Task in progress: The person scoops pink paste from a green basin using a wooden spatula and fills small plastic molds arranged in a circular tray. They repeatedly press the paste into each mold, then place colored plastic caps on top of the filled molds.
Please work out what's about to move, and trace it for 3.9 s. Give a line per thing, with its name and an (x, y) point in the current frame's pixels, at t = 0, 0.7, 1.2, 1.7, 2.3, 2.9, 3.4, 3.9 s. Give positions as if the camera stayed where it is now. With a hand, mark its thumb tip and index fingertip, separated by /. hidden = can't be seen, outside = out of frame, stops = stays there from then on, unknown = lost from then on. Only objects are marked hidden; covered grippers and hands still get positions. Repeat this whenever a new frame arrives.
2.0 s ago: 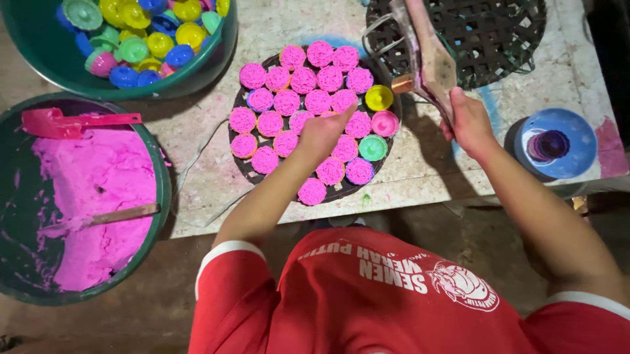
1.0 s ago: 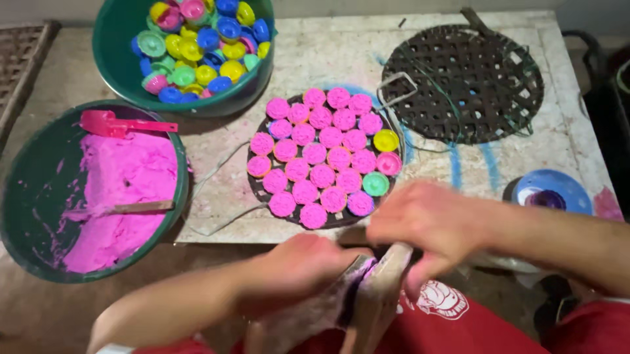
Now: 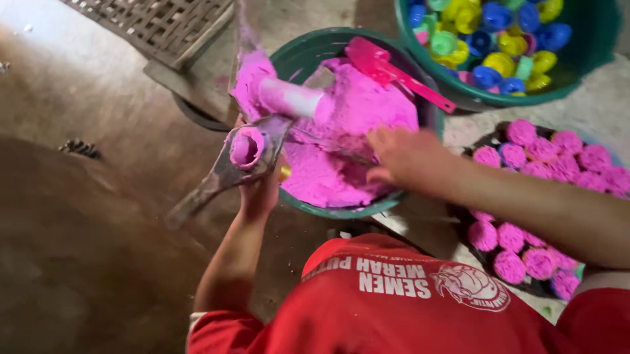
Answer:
wooden dough press with brass nozzle: (254, 138) (252, 125) (273, 106) (337, 117) (323, 129) (342, 128) (332, 128) (319, 105)
long wooden spatula: (340, 150) (356, 154) (392, 180) (413, 107) (421, 148) (442, 137) (433, 154) (458, 110)
left hand: (285, 153)/(284, 152) (278, 119)/(247, 97) (292, 107)/(260, 76) (348, 131)/(342, 86) (333, 131)/(330, 93) (355, 149)/(355, 105) (348, 148)/(341, 96) (334, 110)/(318, 59)
right hand: (370, 182)/(375, 142) (358, 176)/(336, 155) (440, 196)/(417, 184) (416, 122)/(388, 107) (374, 144)/(359, 122) (390, 148)/(372, 121) (391, 151)/(383, 132) (417, 127)/(395, 106)

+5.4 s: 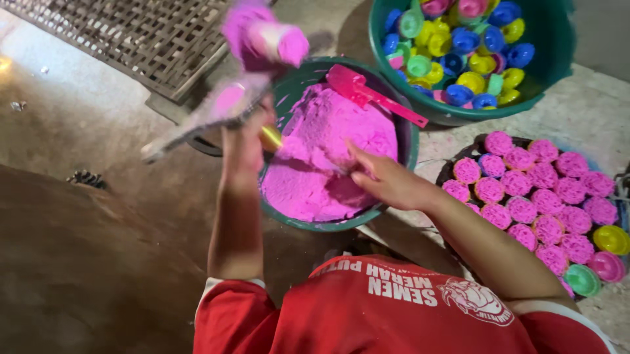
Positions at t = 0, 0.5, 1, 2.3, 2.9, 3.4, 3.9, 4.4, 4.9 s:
wooden dough press with brass nozzle: (238, 88) (568, 268) outside outside outside outside outside outside outside
left hand: (264, 115)/(260, 99) (494, 282)/(503, 247) outside (591, 185)/(603, 196) (609, 184)/(619, 194) (612, 181)/(622, 191) (610, 194)/outside (558, 273)/(584, 255) outside
right hand: (356, 174)/(343, 135) outside outside outside outside outside outside outside outside

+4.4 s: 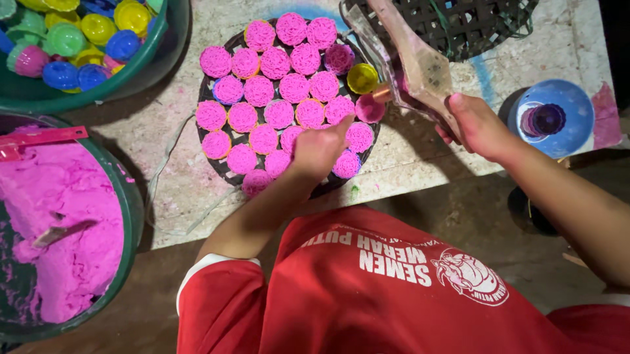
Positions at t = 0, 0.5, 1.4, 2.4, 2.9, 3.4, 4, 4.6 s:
wooden dough press with brass nozzle: (421, 75) (399, 86) (398, 83) (401, 70) (428, 59) (371, 211) outside outside
left hand: (343, 144)/(348, 115) (327, 27)/(340, 41) (337, 29)/(342, 41) (348, 4)/(360, 13) (354, 111)/(366, 85) (388, 224)/(404, 190) outside outside/(40, 334)
right hand: (454, 95)/(437, 123) (433, 85)/(433, 127) (428, 86)/(438, 116) (439, 74)/(440, 107) (455, 81)/(440, 106) (435, 254)/(452, 199) outside outside

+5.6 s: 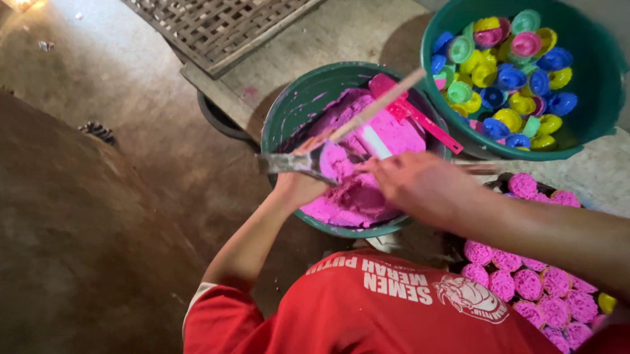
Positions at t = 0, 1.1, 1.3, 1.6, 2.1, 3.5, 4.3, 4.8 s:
wooden dough press with brass nozzle: (333, 155) (298, 117) (303, 115) (307, 122) (309, 117) (324, 160) (216, 109) (422, 206)
long wooden spatula: (423, 169) (380, 137) (358, 162) (370, 140) (347, 177) (404, 171) (415, 154) (321, 146)
left hand: (339, 168)/(335, 135) (314, 126)/(300, 103) (318, 126)/(303, 106) (312, 127)/(302, 104) (314, 132)/(308, 95) (338, 172)/(329, 129) (250, 118)/(241, 103) (392, 242)/(409, 210)
right hand: (392, 186)/(369, 161) (397, 169)/(385, 144) (379, 183)/(368, 155) (395, 173)/(383, 148) (381, 196)/(369, 172) (377, 181)/(357, 160) (416, 161)/(394, 130) (533, 162)/(538, 91)

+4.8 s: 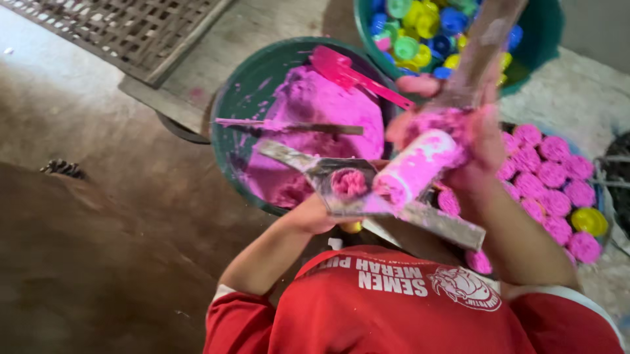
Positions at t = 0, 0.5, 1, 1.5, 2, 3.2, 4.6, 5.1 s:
wooden dough press with brass nozzle: (389, 177) (588, 285) outside outside outside outside outside outside
left hand: (367, 217)/(380, 183) (587, 315)/(585, 279) outside outside outside outside (549, 245)/(566, 219) (462, 222)/(477, 200)
right hand: (482, 114)/(481, 41) outside outside outside outside outside outside (600, 160)/(620, 168)

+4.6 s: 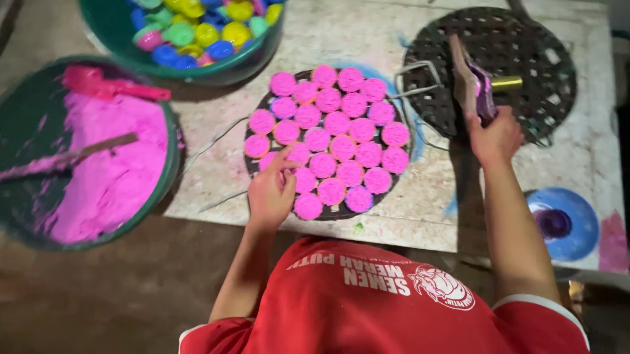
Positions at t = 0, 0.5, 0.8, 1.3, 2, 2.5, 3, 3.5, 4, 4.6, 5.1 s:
wooden dough press with brass nozzle: (472, 88) (378, 85) stops
pink plastic mold: hidden hidden hidden hidden (160, 56) (224, 172) (252, 129) (252, 107) stops
blue plastic mold: hidden hidden hidden hidden hidden (241, 167) (263, 131) (265, 104) (254, 137) (257, 132) (257, 132)
pink plastic mold: hidden hidden hidden hidden (140, 23) (225, 200) (224, 197) (213, 190) (230, 181) (297, 190) (277, 165)
orange-pink plastic mold: hidden hidden hidden hidden (119, 33) (221, 206) (219, 205) (204, 197) (241, 194) (284, 190) (263, 165)
left hand: (289, 173)/(291, 145) (183, 191)/(186, 165) (35, 181)/(41, 154) (61, 173)/(63, 144) (119, 147)/(142, 118) (217, 180)/(249, 170) (216, 184)/(240, 178) (200, 185)/(221, 173) (225, 189)/(234, 161) (254, 165)/(254, 150) (249, 169)/(247, 154)
right hand: (469, 117)/(494, 113) (284, 85)/(296, 86) (194, 70)/(198, 49) (211, 97)/(204, 89) (161, 72)/(140, 25) (212, 193)/(197, 127) (250, 149)/(245, 115) (249, 131)/(253, 85) (242, 153)/(248, 127) (298, 185)/(300, 177) (279, 158)/(278, 150)

